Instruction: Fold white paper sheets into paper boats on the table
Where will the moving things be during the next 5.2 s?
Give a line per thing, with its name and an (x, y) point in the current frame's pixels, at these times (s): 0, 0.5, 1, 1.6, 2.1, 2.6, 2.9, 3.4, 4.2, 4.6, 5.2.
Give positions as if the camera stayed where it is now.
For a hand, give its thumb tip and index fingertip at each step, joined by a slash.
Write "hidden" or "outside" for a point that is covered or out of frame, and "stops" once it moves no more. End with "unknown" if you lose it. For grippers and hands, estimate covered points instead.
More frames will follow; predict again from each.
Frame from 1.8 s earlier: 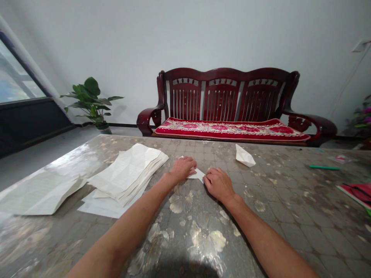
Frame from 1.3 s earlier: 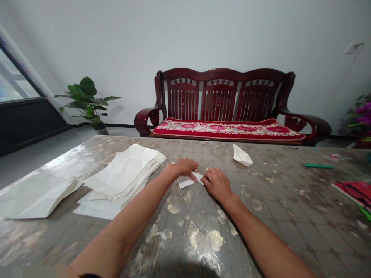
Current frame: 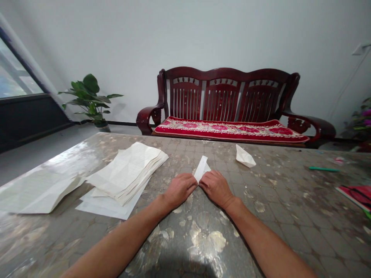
folded white paper: (202, 169) (201, 169) (201, 169) (202, 169) (202, 169) (202, 171) (201, 173) (201, 172) (205, 160) (205, 167) (209, 168)
left hand: (196, 186)/(196, 189) (196, 182)/(193, 186) (192, 182)/(194, 180) (192, 182)/(195, 181) (194, 180)/(195, 177) (196, 172)/(194, 166) (198, 165)/(198, 154) (201, 163)/(202, 158) (199, 146)/(200, 145) (195, 169)/(198, 169) (196, 185)/(196, 187)
right hand: (199, 183)/(202, 185) (199, 183)/(201, 183) (202, 183)/(198, 185) (201, 186)/(199, 188) (203, 185)/(201, 187) (204, 186)/(200, 188) (205, 188)/(199, 189) (205, 188)/(200, 189) (212, 179)/(204, 178) (211, 177)/(207, 167) (202, 184)/(202, 184)

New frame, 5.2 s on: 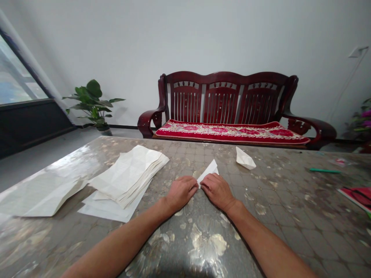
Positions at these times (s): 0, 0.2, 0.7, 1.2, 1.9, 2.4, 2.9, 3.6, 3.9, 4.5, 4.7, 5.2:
folded white paper: (209, 171) (209, 170) (210, 170) (209, 171) (209, 171) (207, 174) (208, 175) (205, 182) (206, 183) (209, 184) (209, 181) (207, 177)
left hand: (196, 187)/(197, 189) (197, 185)/(196, 188) (194, 181)/(194, 185) (194, 181)/(194, 183) (190, 191)/(198, 188) (193, 192)/(196, 190) (198, 185)/(195, 182) (197, 191)/(196, 182) (199, 192)/(198, 182) (197, 193)/(195, 190) (195, 188)/(194, 190) (191, 178)/(194, 177)
right hand: (202, 186)/(202, 186) (201, 186)/(202, 186) (201, 185)/(202, 186) (205, 186)/(199, 186) (203, 187)/(199, 188) (209, 183)/(205, 187) (217, 175)/(212, 175) (216, 171)/(214, 167) (211, 173)/(212, 165) (216, 172)/(215, 166) (216, 169)/(216, 164) (219, 169)/(217, 157)

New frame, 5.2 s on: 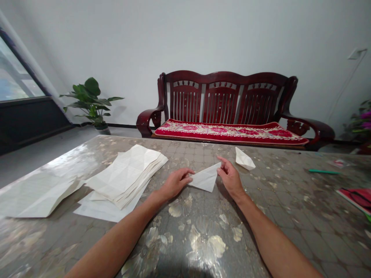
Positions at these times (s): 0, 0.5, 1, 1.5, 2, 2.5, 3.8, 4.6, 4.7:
folded white paper: (206, 178) (202, 179) (203, 178) (203, 178) (200, 180) (201, 182) (199, 183) (199, 180) (199, 180)
left hand: (190, 179)/(193, 177) (187, 175)/(190, 174) (189, 180)/(191, 179) (189, 180)/(196, 175) (192, 180)/(195, 178) (193, 183)/(199, 179) (196, 181)/(197, 172) (192, 174)/(194, 169) (193, 175)/(194, 170)
right hand: (218, 169)/(217, 158) (217, 173)/(210, 169) (218, 170)/(213, 168) (219, 171)/(212, 168) (215, 175)/(206, 169) (213, 176)/(208, 175) (210, 183)/(202, 182) (210, 176)/(207, 164) (209, 175)/(206, 163)

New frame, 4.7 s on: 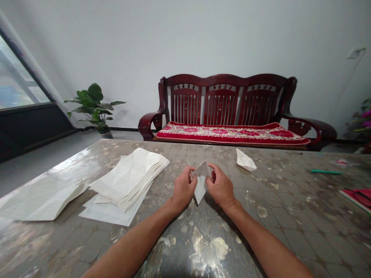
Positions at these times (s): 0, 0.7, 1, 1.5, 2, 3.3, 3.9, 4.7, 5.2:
left hand: (194, 177)/(195, 172) (194, 180)/(197, 174) (192, 180)/(196, 178) (192, 180)/(197, 179) (194, 183)/(196, 183) (194, 192)/(200, 191) (201, 200)/(205, 198) (205, 197)/(202, 199) (204, 194)/(208, 183)
right hand: (210, 177)/(207, 165) (212, 176)/(205, 170) (213, 179)/(205, 173) (213, 182)/(204, 177) (215, 185)/(204, 182) (213, 190)/(203, 191) (212, 189)/(202, 192) (211, 182)/(204, 177) (212, 178)/(207, 171)

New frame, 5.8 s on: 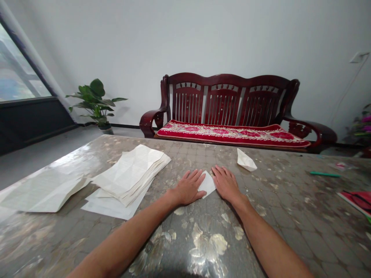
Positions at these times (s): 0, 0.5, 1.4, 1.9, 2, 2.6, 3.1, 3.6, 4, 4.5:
left hand: (206, 193)/(206, 176) (210, 201)/(206, 182) (205, 194)/(208, 182) (202, 189)/(207, 181) (201, 188)/(207, 181) (198, 184)/(205, 180) (200, 192)/(202, 182) (198, 186)/(198, 190) (196, 183)/(194, 187) (196, 181)/(192, 185)
right hand: (215, 176)/(212, 168) (212, 179)/(212, 169) (215, 179)/(211, 170) (220, 187)/(213, 178) (221, 192)/(213, 182) (215, 190)/(209, 188) (220, 188)/(215, 189) (219, 188)/(217, 190) (220, 183)/(221, 188) (219, 182)/(222, 187)

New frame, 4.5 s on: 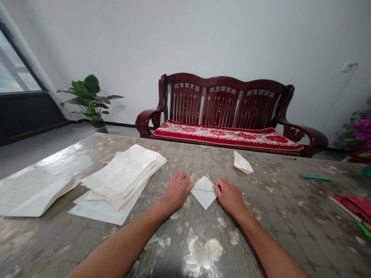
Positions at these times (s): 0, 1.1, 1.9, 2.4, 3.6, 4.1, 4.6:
folded white paper: (204, 192) (205, 193) (206, 192) (205, 192) (204, 191) (206, 195) (209, 180)
left hand: (192, 184)/(188, 187) (190, 189)/(205, 184) (196, 190)/(204, 187) (195, 195)/(201, 190) (189, 187)/(192, 188) (201, 191)/(202, 172) (204, 182)/(200, 181)
right hand: (216, 185)/(218, 190) (216, 184)/(218, 187) (220, 193)/(217, 197) (218, 193)/(211, 189) (219, 194)/(217, 195) (220, 193)/(217, 194) (225, 184)/(221, 176)

